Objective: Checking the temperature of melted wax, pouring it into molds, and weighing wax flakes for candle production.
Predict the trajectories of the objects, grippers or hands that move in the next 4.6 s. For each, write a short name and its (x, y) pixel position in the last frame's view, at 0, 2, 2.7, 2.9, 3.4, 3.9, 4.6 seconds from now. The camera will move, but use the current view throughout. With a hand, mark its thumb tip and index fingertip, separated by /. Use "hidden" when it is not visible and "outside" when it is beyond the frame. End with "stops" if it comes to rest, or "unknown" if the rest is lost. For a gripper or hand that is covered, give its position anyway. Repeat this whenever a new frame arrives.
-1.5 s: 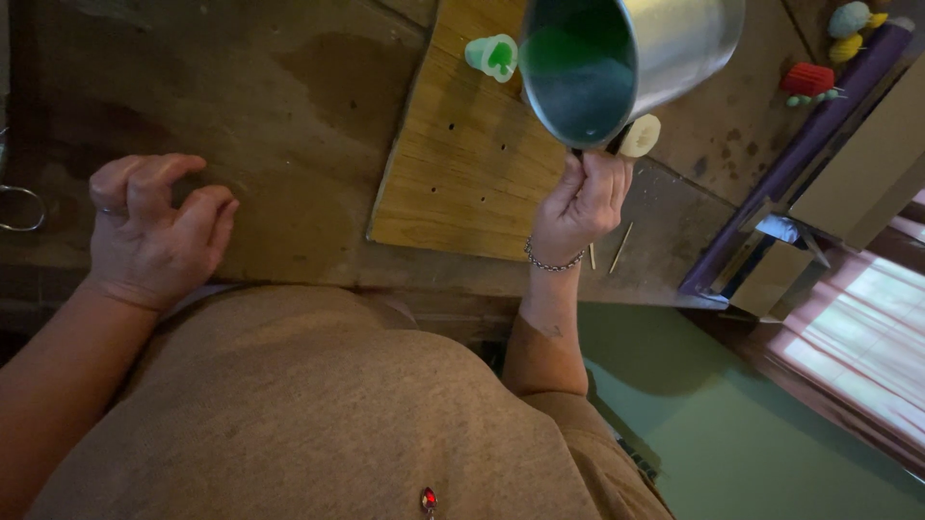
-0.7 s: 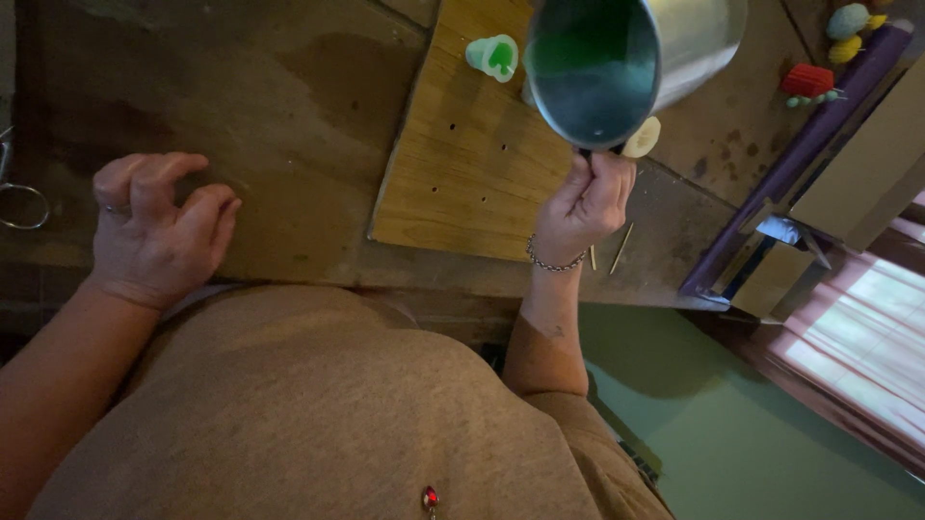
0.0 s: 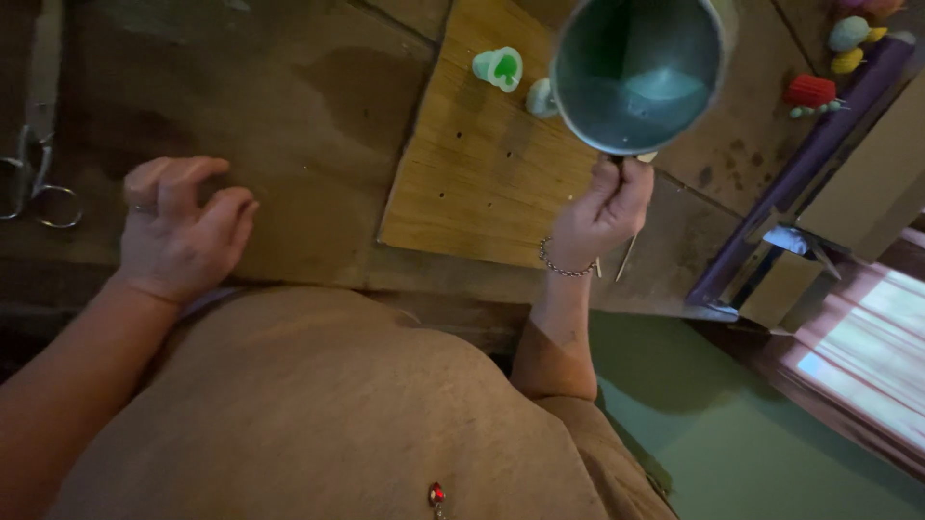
metal wax pouring pitcher: (640, 72) (159, 99) stops
flat wooden stick: (626, 257) (626, 257) (626, 257) (626, 257) (626, 257) (625, 254) (603, 195)
left hand: (245, 207)/(241, 207) outside outside (174, 356)/(170, 367) (399, 287)/(419, 294) (430, 278)/(455, 281) (469, 216)/(483, 197)
right hand: (615, 161)/(615, 162) (191, 176)/(199, 169) (315, 259)/(327, 242) (447, 251)/(459, 240) (604, 263)/(610, 259) (618, 280)/(622, 278) (634, 230)/(641, 230)

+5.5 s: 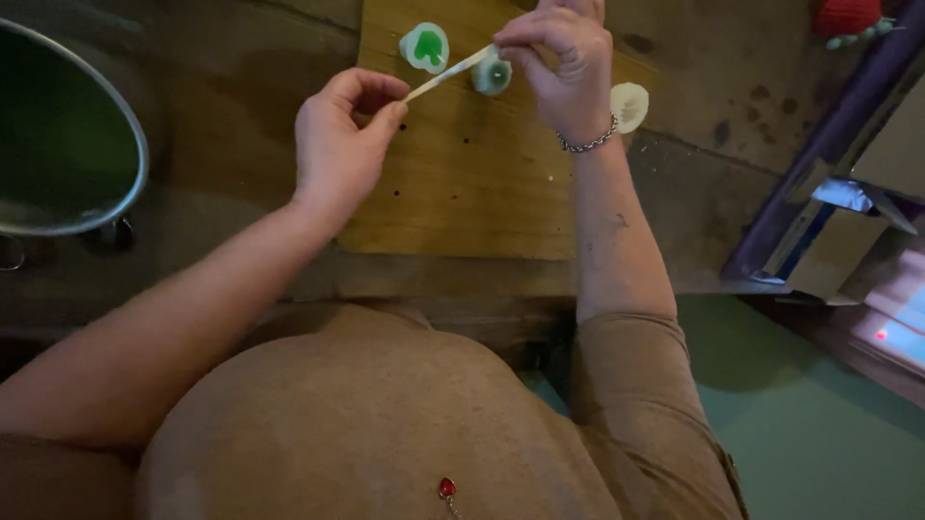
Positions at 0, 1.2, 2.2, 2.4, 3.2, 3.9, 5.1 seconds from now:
flat wooden stick: (449, 72) (441, 58) (435, 57) (433, 55) (444, 61) (438, 55) (434, 54)
left hand: (401, 103)/(397, 92) (391, 91)/(387, 80) (390, 94)/(384, 80) (388, 94)/(382, 79) (415, 119)/(407, 98) (413, 123)/(405, 102) (416, 124)/(396, 98)
right hand: (501, 45)/(505, 41) (490, 31)/(493, 27) (483, 25)/(485, 24) (481, 24)/(483, 20) (484, 7)/outside outside outside

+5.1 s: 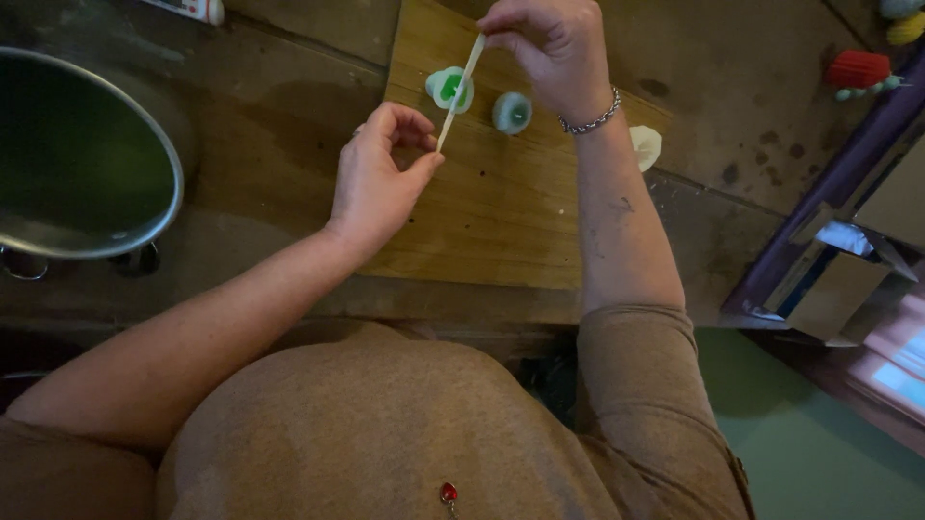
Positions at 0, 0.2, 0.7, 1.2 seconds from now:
left hand: (438, 155)/(421, 131) (439, 157)/(422, 132) (444, 159)/(422, 128) (430, 187)/(393, 135)
right hand: (491, 30)/(488, 24) (491, 28)/(488, 22) (495, 25)/(493, 7) (528, 23)/outside

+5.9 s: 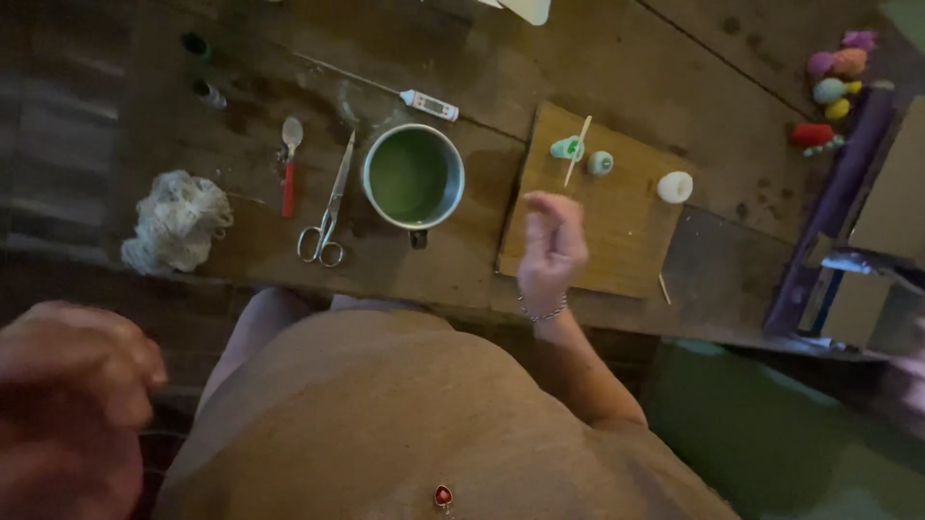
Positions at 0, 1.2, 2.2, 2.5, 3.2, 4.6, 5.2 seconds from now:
metal wax pouring pitcher: (413, 176) (413, 176) (289, 183) (367, 231) (417, 212) (423, 193) (423, 193)
clear plastic bag of wax flakes: (523, 9) (523, 9) (523, 9) (523, 9) (523, 9) outside outside
left hand: (64, 400)/(78, 339) outside outside outside outside outside outside
right hand: (540, 209)/(537, 197) (429, 281)/(441, 268) (245, 260)/(248, 261) (313, 267)/(314, 267) (357, 234)/(350, 232) outside outside

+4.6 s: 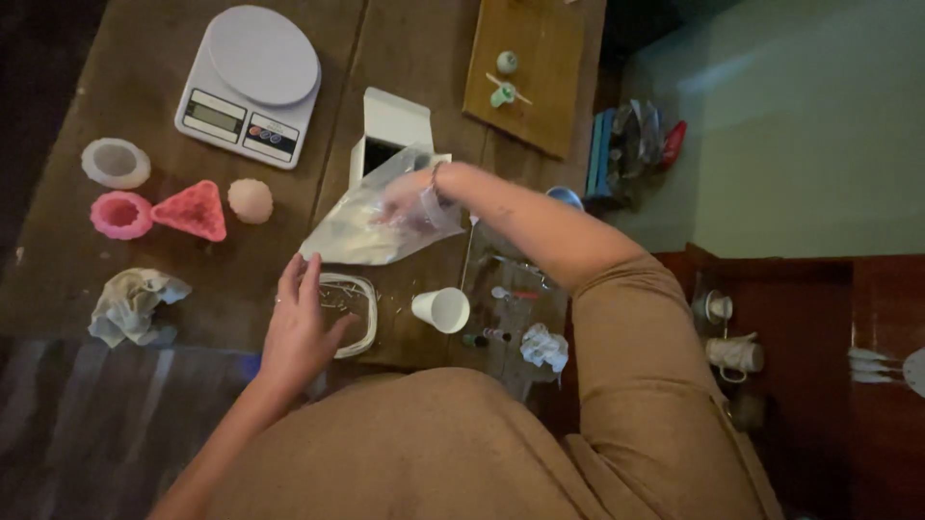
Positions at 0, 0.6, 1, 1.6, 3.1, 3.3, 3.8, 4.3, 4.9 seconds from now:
white plastic cup: (442, 308) (442, 308) (442, 308) (442, 308) (446, 291) (440, 276) (440, 267) (439, 263) (456, 257)
large red-handled spoon: hidden hidden hidden (383, 234) (456, 202) (461, 197) (467, 195) (468, 191) (528, 223)
left hand: (349, 319)/(316, 259) (374, 298)/(301, 224) (374, 293)/(310, 221) (369, 288)/(302, 221) (454, 318)/(445, 268) (453, 307)/(436, 252) (455, 300)/(434, 245) (454, 296)/(430, 241) (467, 290)/(446, 238)
right hand: (388, 237)/(395, 228) (379, 231)/(387, 221) (397, 230)/(380, 205) (404, 237)/(381, 233) (497, 201)/(478, 196) (505, 197)/(487, 192) (512, 197)/(493, 190) (515, 194)/(497, 187) (575, 231)/(555, 222)

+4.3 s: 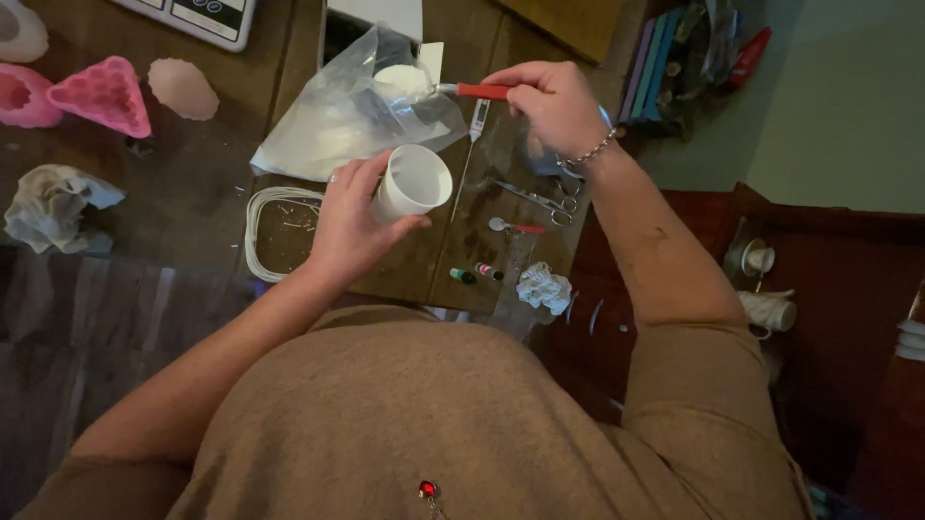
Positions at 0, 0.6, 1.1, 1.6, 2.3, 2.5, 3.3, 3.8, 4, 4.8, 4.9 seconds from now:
white plastic cup: (413, 182) (435, 176) (456, 185) (372, 217) (320, 191) (323, 190) (321, 204) (380, 196) (390, 195) (445, 197) (448, 198)
large red-handled spoon: (452, 90) (524, 138) (495, 194) (429, 77) (346, 122) (337, 141) (423, 122) (446, 117) (453, 117) (510, 206) (499, 208)
clear plastic bag of wax flakes: (356, 116) (356, 116) (356, 116) (356, 116) (331, 128) (336, 135) (350, 119) stops
left hand: (424, 225)/(395, 153) (441, 219)/(415, 151) (459, 228)/(439, 157) (378, 252)/(355, 188) (328, 231)/(302, 164) (332, 231)/(305, 163) (335, 248)/(302, 172) (393, 237)/(359, 171) (403, 237)/(372, 170) (448, 238)/(430, 168) (450, 239)/(435, 171)
right hand: (514, 97)/(491, 86) (584, 152)/(560, 139) (548, 210)/(530, 189) (472, 71)/(465, 58) (362, 147)/(355, 130) (346, 136)/(351, 133) (454, 127)/(437, 124) (497, 123)/(480, 115) (504, 126)/(488, 117) (559, 217)/(543, 203) (546, 225)/(534, 208)

